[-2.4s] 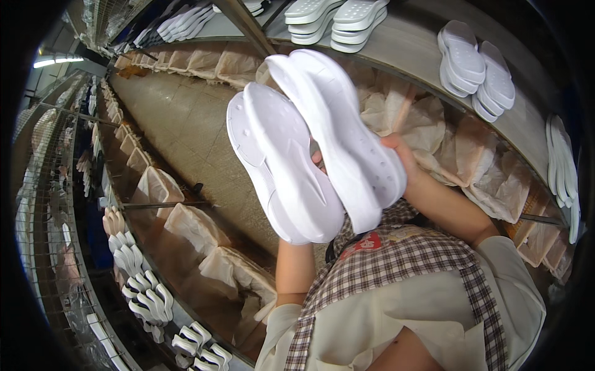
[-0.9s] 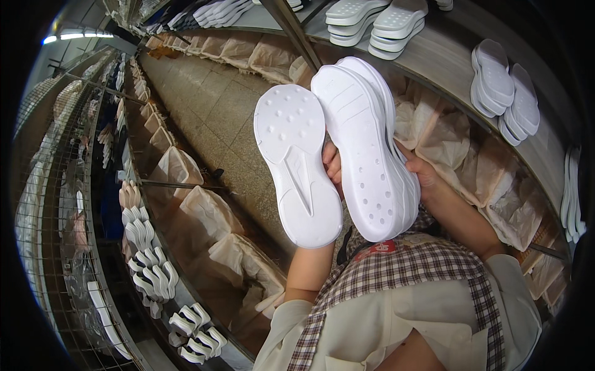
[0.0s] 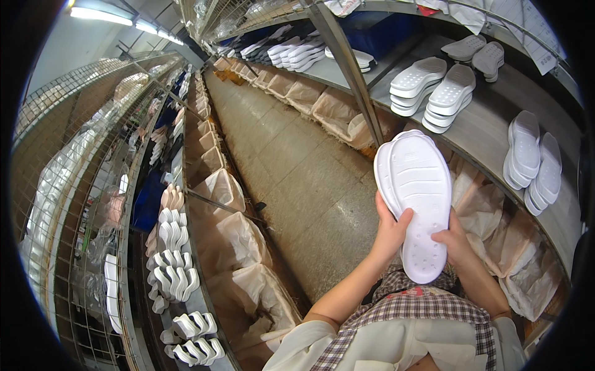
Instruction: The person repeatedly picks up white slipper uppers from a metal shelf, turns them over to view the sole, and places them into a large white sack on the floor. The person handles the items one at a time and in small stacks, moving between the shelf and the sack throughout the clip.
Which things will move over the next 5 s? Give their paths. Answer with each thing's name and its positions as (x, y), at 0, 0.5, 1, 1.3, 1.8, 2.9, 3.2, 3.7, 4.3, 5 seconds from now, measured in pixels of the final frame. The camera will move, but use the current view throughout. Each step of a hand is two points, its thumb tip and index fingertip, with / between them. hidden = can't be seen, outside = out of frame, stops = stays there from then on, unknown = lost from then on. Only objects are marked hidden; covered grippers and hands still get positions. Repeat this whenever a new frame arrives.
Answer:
lavender-white sole bunch: (418, 204) (449, 192) (504, 132) (506, 143) (440, 203) (526, 275) (530, 271) hidden hidden hidden
lavender-white sole bunch: (392, 181) (424, 179) (548, 169) (540, 170) (468, 239) outside (426, 365) (446, 342) (482, 318) hidden
stack of lavender-white soles: (522, 150) (522, 150) (522, 150) (511, 169) (440, 217) (526, 276) (533, 267) (510, 265) (517, 275) (517, 275)
stack of lavender-white soles: (545, 174) (545, 174) (545, 174) (540, 194) (463, 248) (446, 367) (426, 353) (442, 329) (482, 319) (533, 268)
left hand: (411, 208)/(384, 186) (421, 206)/(408, 171) (501, 122)/(500, 132) (504, 132)/(508, 146) (436, 199)/(442, 193) (534, 274)/(537, 253) (535, 266)/(549, 251) (501, 267)/(515, 268) (494, 306)/(489, 315) (525, 253)/(538, 250)
right hand: (436, 235)/(434, 199) (465, 221)/(467, 194) (563, 153)/(550, 158) (557, 162)/(538, 155) (475, 250)/(468, 238) outside/(450, 369) outside/(428, 364) (449, 342)/(446, 334) (480, 324)/(486, 316) (460, 327)/(463, 328)

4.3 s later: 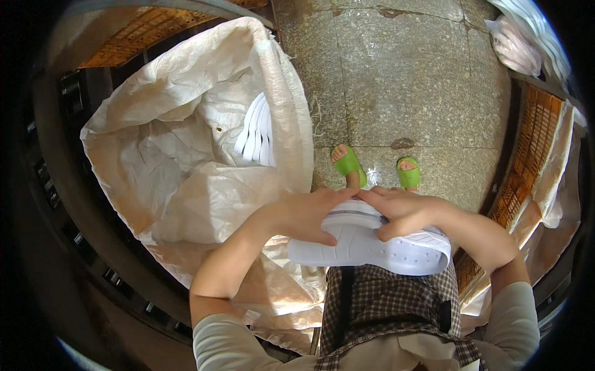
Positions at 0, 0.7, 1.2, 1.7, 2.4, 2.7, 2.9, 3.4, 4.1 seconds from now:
stack of lavender-white soles: (370, 237) (216, 99) (236, 101) (237, 94) (226, 125) stops
pair of black-bottomed white soles: (189, 337) (189, 337) (189, 337) (189, 337) (189, 337) (189, 337) (189, 337) (182, 305) outside
left hand: (334, 241)/(352, 188) (225, 138)/(197, 129) (231, 139)/(212, 117) (241, 120)/(213, 113) (269, 339)/(266, 339) (239, 370)/outside (210, 363)/(205, 360) (202, 314)/(194, 312) outside
right hand: (381, 238)/(357, 192) (404, 209)/(403, 198) (408, 206)/(407, 200) (390, 215)/(388, 207) (419, 254)/(418, 242) (393, 278)/(386, 267) (371, 296)/(365, 286) (364, 335)/(359, 328) outside

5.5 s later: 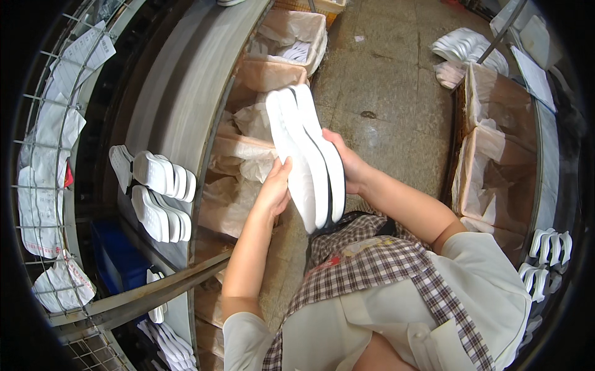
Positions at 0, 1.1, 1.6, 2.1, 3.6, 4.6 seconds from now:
pair of black-bottomed white soles: (307, 158) (277, 129) (272, 150) (236, 162) (168, 183) (177, 187)
stack of black-bottomed white soles: (165, 176) (165, 176) (165, 176) (165, 176) (198, 176) (213, 185)
left hand: (289, 157)/(297, 151) (278, 149)/(276, 133) (271, 157)/(283, 147) (236, 167)/(241, 136) (154, 185)/(163, 185) (168, 193)/(182, 184)
right hand: (322, 130)/(296, 145) (321, 167)/(297, 124) (305, 194)/(302, 160) (378, 114)/(329, 109) (206, 158)/(199, 170) (217, 171)/(214, 176)

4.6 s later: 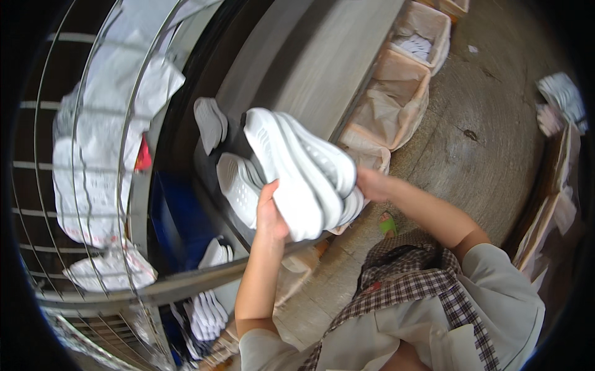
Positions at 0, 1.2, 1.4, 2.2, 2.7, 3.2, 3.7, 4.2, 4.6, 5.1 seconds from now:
pair of black-bottomed white soles: (288, 174) (408, 199) (441, 190) (468, 256) (414, 164) hidden hidden hidden hidden hidden
stack of black-bottomed white soles: (330, 181) (447, 194) (473, 192) (482, 241) (421, 155) (392, 101) (394, 104) stops
pair of black-bottomed white soles: (210, 123) (210, 123) (210, 123) (210, 123) (210, 123) (210, 123) (210, 123) (210, 123) (210, 123) (220, 134)
left hand: (277, 180)/(295, 172) (401, 210)/(414, 193) (447, 201)/(435, 180) (441, 240)/(446, 214) (383, 178)/(370, 169) (378, 116)/(371, 107) (384, 124)/(380, 118) (402, 144)/(395, 133) (280, 116)/(276, 100) (205, 144)/(209, 144)
right hand: (342, 171)/(331, 169) (453, 209)/(451, 158) (473, 172)/(463, 156) (462, 225)/(453, 233) (483, 148)/(481, 151) (459, 248)/(458, 251) (446, 236)/(445, 237) (457, 213)/(457, 214) (485, 226)/(485, 228) (452, 222)/(453, 223)

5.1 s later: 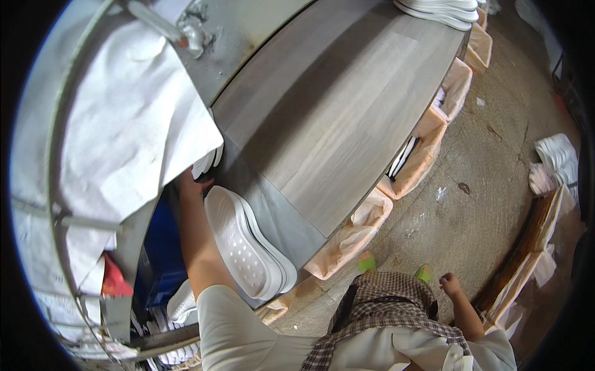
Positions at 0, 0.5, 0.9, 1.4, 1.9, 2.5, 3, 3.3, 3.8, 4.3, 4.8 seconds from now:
pair of black-bottomed white soles: (208, 156) (205, 130) (253, 135) (503, 258) (482, 274) (476, 274) (506, 252) (508, 236) (497, 261) (488, 265) (470, 262)
left hand: (188, 163)/(192, 164) (215, 147)/(211, 142) (234, 165)/(243, 161) (455, 318)/(451, 276) (490, 260)/(483, 260) (481, 256)/(476, 258) (493, 250)/(492, 229) (487, 247)/(483, 229) (487, 265)/(492, 254) (479, 257)/(499, 236) (475, 264)/(459, 238)
right hand: (442, 281)/(443, 281) (435, 277)/(437, 274) (449, 263)/(453, 255) (520, 248)/(498, 235) (513, 255)/(487, 251) (507, 255)/(481, 251) (525, 277)/(516, 248) (512, 292)/(526, 254) (499, 307)/(515, 262) (536, 291)/(529, 252) (473, 299)/(482, 246)

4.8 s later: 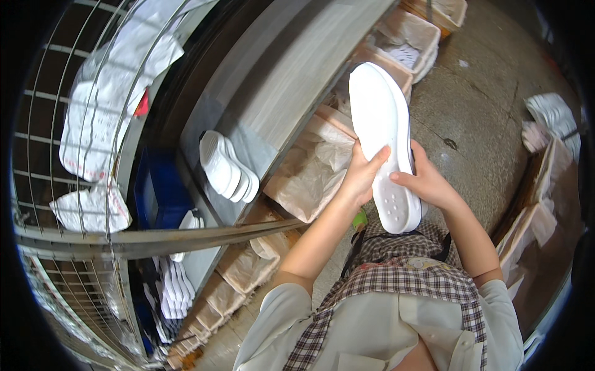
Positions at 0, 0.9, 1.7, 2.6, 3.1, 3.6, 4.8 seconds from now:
pair of black-bottomed white soles: (386, 148) (216, 153) (296, 158) (452, 145) (351, 92) (352, 99) hidden
stack of black-bottomed white soles: (228, 167) (244, 174) (275, 158) (446, 123) (348, 84) (358, 110) (366, 89)
left hand: (386, 146)/(376, 133) (214, 167)/(229, 157) (276, 165)/(261, 163) (440, 135)/(426, 98) (348, 86)/(331, 72) (356, 109)/(341, 92) (346, 178)/(343, 158)
right hand: (392, 179)/(400, 137) (205, 145)/(212, 159) (303, 158)/(304, 135) (476, 201)/(483, 195) (429, 243)/(426, 249) (416, 236)/(413, 239) (463, 209)/(463, 210)

